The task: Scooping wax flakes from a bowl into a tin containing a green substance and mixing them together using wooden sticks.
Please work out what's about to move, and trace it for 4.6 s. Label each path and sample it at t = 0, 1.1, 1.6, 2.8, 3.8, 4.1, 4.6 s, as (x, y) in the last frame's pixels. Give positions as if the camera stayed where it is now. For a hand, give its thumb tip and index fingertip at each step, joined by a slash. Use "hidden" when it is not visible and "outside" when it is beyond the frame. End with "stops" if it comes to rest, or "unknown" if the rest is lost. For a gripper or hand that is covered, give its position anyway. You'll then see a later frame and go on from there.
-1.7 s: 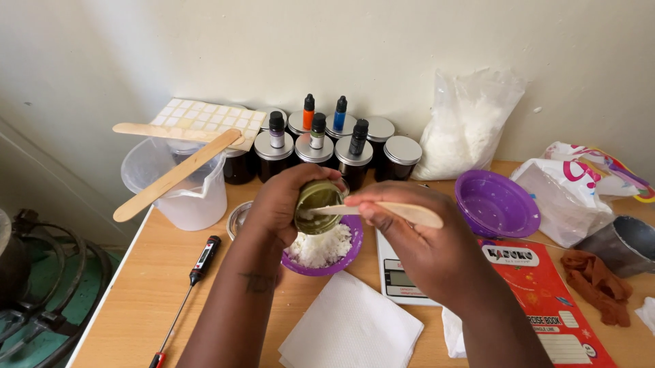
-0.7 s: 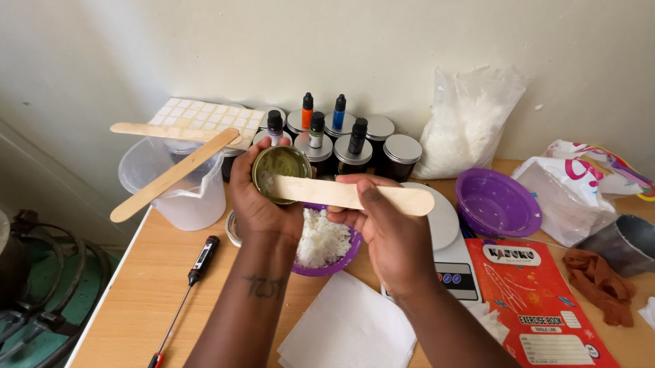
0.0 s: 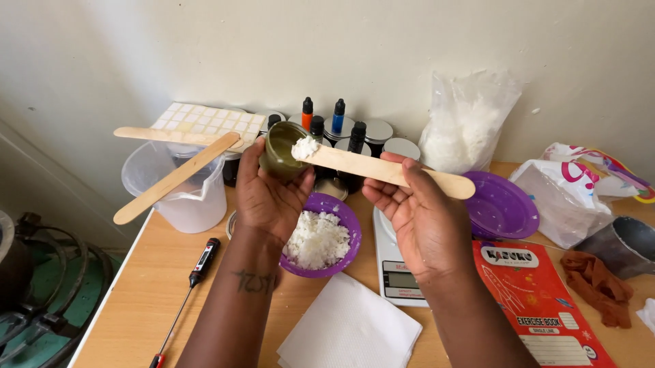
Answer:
small olive-gold metal tin: (286, 149) (288, 168) (298, 156) (308, 189) (278, 172) (271, 171) (258, 159)
wide flat wooden stick: (387, 170) (377, 184) (390, 177) (371, 200) (340, 203) (335, 203) (372, 199)
left hand: (262, 138)/(289, 147) (273, 137)/(277, 144) (279, 140)/(296, 145) (304, 153)/(328, 167) (252, 139)/(268, 139) (248, 147)/(255, 139) (237, 149)/(249, 143)
right hand: (407, 164)/(386, 156) (388, 174)/(366, 168) (395, 168)/(377, 160) (371, 191)/(354, 185) (345, 195)/(322, 187) (344, 200)/(322, 190) (392, 195)/(369, 185)

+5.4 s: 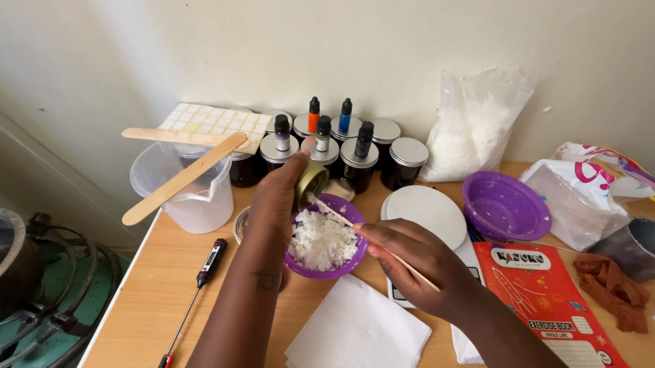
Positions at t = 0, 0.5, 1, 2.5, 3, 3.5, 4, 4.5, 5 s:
small olive-gold metal tin: (309, 185) (309, 183) (319, 192) (309, 172) (327, 186) (351, 187) (344, 190) (346, 191) (339, 191)
wide flat wooden stick: (375, 244) (375, 233) (373, 238) (373, 218) (371, 241) (382, 246) (394, 242) (440, 251) (418, 249)
left hand: (308, 152)/(310, 168) (307, 152)/(306, 165) (319, 160)/(323, 178) (295, 142)/(308, 145) (308, 154)/(326, 167) (326, 158)/(342, 173) (328, 161)/(349, 172) (330, 161)/(344, 172) (314, 167)/(332, 162)
right hand: (376, 253)/(358, 229) (380, 249)/(365, 219) (383, 251)/(358, 222) (397, 218)/(374, 207) (373, 251)/(362, 221) (384, 252)/(376, 219) (395, 245)/(379, 215) (444, 238)/(422, 226) (394, 257)/(389, 248)

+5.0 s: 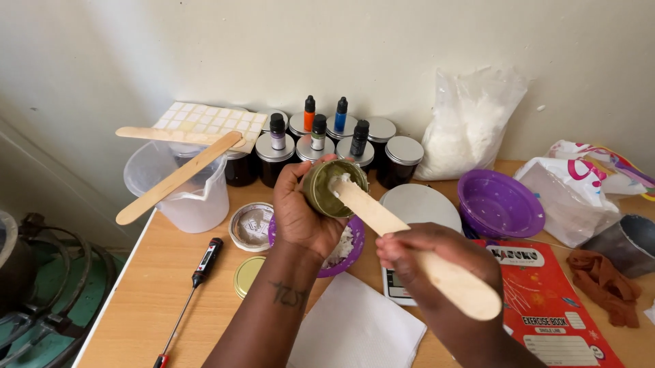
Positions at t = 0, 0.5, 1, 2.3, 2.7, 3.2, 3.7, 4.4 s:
small olive-gold metal tin: (335, 188) (344, 188) (336, 201) (332, 207) (332, 208) (337, 212) (332, 208) (342, 187)
wide flat wooden stick: (412, 244) (400, 252) (410, 244) (410, 240) (417, 236) (407, 234) (407, 241) (433, 220)
left hand: (310, 165)/(328, 159) (324, 163)/(346, 156) (328, 169)/(360, 178) (321, 171)/(351, 179) (322, 172)/(351, 179) (328, 177)/(358, 184) (325, 173)/(353, 179) (316, 180)/(347, 168)
right hand: (389, 253)/(384, 244) (391, 249)/(373, 236) (395, 240)/(379, 239) (404, 238)/(384, 216) (411, 231)/(392, 213) (403, 229)/(385, 214) (399, 238)/(379, 222) (426, 217)/(412, 195)

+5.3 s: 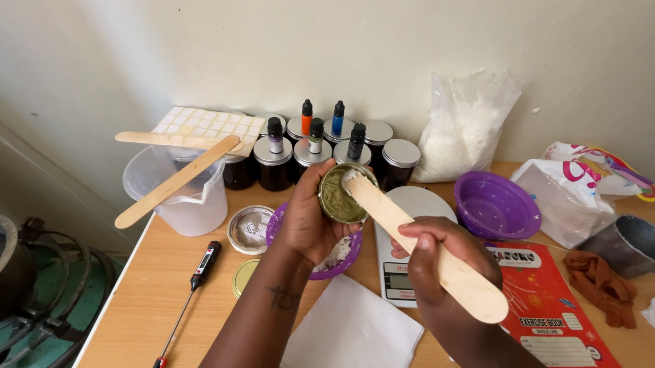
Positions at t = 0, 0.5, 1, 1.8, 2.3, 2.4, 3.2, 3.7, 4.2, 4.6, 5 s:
small olive-gold metal tin: (347, 193) (346, 233) (335, 213) (333, 215) (344, 225) (346, 230) (334, 196) (325, 191) (329, 195) (319, 189) (310, 179)
wide flat wooden stick: (424, 245) (433, 239) (415, 233) (431, 233) (440, 256) (429, 260) (402, 217) (435, 264) (407, 240) (389, 234) (373, 224)
left hand: (330, 160)/(368, 171) (355, 192)/(354, 207) (334, 176)/(345, 194) (332, 173)/(358, 198) (345, 186)/(349, 204) (352, 191)/(352, 206) (312, 163)/(349, 172) (305, 161)/(331, 168) (320, 169)/(322, 190) (302, 164)/(328, 167) (298, 170)/(314, 147)
right hand: (421, 237)/(405, 233) (429, 231)/(395, 227) (410, 225)/(384, 211) (427, 227)/(404, 207) (427, 253)/(402, 232) (418, 259)/(391, 241) (415, 210)/(383, 205) (424, 260)/(401, 229) (403, 240)/(382, 213) (387, 228)/(366, 210) (388, 218)/(366, 212)

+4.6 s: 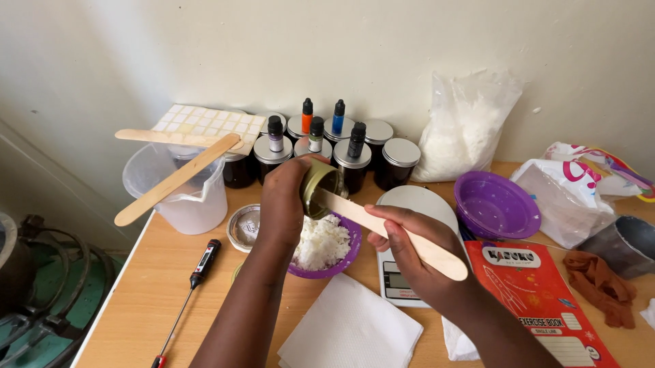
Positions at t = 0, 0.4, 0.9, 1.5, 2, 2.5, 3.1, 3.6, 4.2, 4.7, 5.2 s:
small olive-gold metal tin: (320, 188) (311, 178) (305, 185) (310, 191) (304, 189) (311, 192) (306, 186) stops
wide flat wooden stick: (391, 233) (375, 223) (385, 242) (371, 246) (381, 237) (372, 251) (376, 242) (372, 246) (387, 227) (375, 223) (375, 251)
left hand: (304, 162)/(330, 165) (300, 168)/(315, 145) (284, 143)/(304, 147) (297, 153)/(286, 166) (292, 153)/(280, 160) (298, 153)/(288, 167) (288, 154)/(280, 152) (279, 143)/(282, 146) (281, 150)/(280, 149) (281, 148)/(277, 148) (284, 151)/(269, 147)
right hand: (389, 227)/(367, 209) (390, 218)/(367, 211) (381, 244)/(366, 214) (366, 253)/(351, 226) (378, 240)/(360, 216) (365, 252)/(348, 221) (377, 237)/(358, 216) (371, 254)/(360, 222) (397, 224)/(373, 204) (400, 219)/(369, 209) (372, 255)/(352, 227)

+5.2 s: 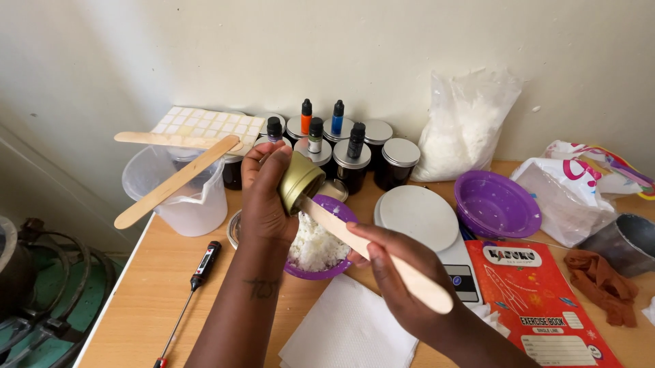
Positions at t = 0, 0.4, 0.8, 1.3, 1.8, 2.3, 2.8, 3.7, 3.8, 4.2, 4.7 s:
small olive-gold metal tin: (301, 183) (303, 182) (290, 164) (290, 172) (294, 168) (306, 178) stops
wide flat wooden stick: (375, 251) (374, 222) (399, 214) (411, 214) (392, 235) (386, 237) (374, 242) (377, 244) (377, 243) (397, 234) (394, 232)
left hand: (283, 151)/(268, 148) (280, 155)/(266, 147) (258, 165)/(284, 144) (273, 143)/(293, 149) (268, 144)/(304, 159) (296, 149)/(303, 144) (307, 154)/(308, 158) (302, 151)/(308, 154) (301, 152)/(311, 157) (300, 155)/(310, 151) (304, 160)/(314, 151)
right hand: (372, 255)/(352, 227) (395, 218)/(367, 209) (418, 213)/(395, 206) (436, 209)/(400, 199) (390, 243)/(376, 211) (382, 246)/(365, 215) (374, 245)/(354, 215) (375, 248)/(360, 217) (377, 240)/(359, 216) (395, 236)/(379, 206) (398, 223)/(373, 212)

